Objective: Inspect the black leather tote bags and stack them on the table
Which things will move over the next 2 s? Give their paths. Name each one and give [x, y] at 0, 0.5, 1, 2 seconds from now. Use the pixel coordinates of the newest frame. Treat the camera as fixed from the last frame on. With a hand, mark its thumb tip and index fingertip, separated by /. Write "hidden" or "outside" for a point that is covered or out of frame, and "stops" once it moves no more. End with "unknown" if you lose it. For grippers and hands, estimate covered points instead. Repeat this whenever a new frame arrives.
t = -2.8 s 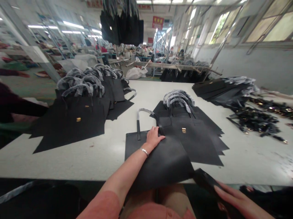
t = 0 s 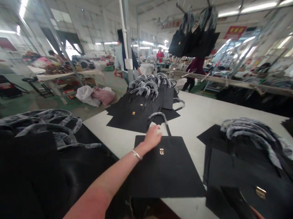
black leather tote bag: [163, 165] [174, 167] stops
black leather tote bag: [254, 192] [271, 212] outside outside
left hand: [163, 135]/[164, 131] outside/[244, 195] outside outside

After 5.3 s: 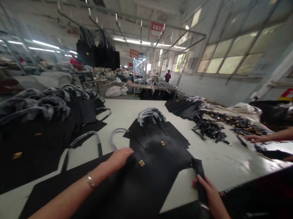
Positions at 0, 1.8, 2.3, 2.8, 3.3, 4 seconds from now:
black handheld thread trimmer: [201, 182] hidden hidden hidden [207, 216] [208, 198]

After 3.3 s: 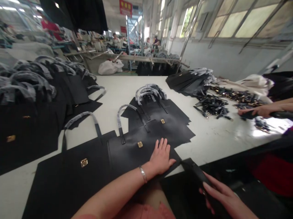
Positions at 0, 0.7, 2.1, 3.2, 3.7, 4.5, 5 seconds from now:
black leather tote bag: [142, 155] [144, 156] [148, 171] [143, 164] [155, 172] [149, 170] [152, 172]
black handheld thread trimmer: [201, 182] [205, 169] [176, 159] [188, 156] [185, 151] [153, 160] [159, 158]
left hand: [177, 161]/[170, 146] [173, 157]/[169, 146] [161, 167]/[158, 151] [158, 165]/[160, 152] [168, 168]/[164, 153] [148, 176]/[147, 164] [150, 173]/[149, 169]
right hand: [201, 180]/[198, 170] [196, 160]/[195, 159] [166, 150]/[166, 146] [178, 143]/[177, 144] [177, 143]/[181, 136] [141, 156]/[144, 149] [149, 155]/[155, 147]

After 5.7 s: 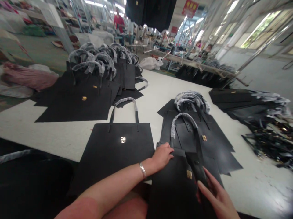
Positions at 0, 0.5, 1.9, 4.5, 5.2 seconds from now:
black leather tote bag: [185, 186] [186, 190] [199, 192] [199, 177] [201, 185]
black handheld thread trimmer: [201, 179] [201, 183] [203, 187] [185, 165] [183, 165]
left hand: [173, 156]/[173, 155] [173, 158]/[172, 157] [180, 156]/[176, 153] [165, 151]/[165, 150] [163, 132]/[163, 136]
right hand: [198, 180]/[201, 168] [200, 185]/[201, 170] [203, 183]/[201, 173] [188, 170]/[189, 161] [186, 170]/[187, 160]

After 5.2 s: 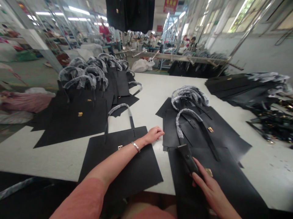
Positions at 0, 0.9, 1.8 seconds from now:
left hand: [165, 134]/[165, 138] [170, 148]/[170, 147] [177, 182]/[176, 176]

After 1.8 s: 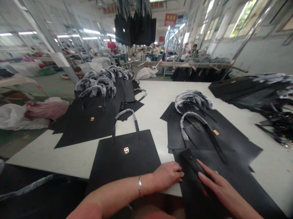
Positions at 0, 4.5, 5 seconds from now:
black leather tote bag: [220, 186] [99, 115] [103, 117]
left hand: [184, 183]/[182, 178] [102, 127]/[98, 122] [174, 145]/[173, 134]

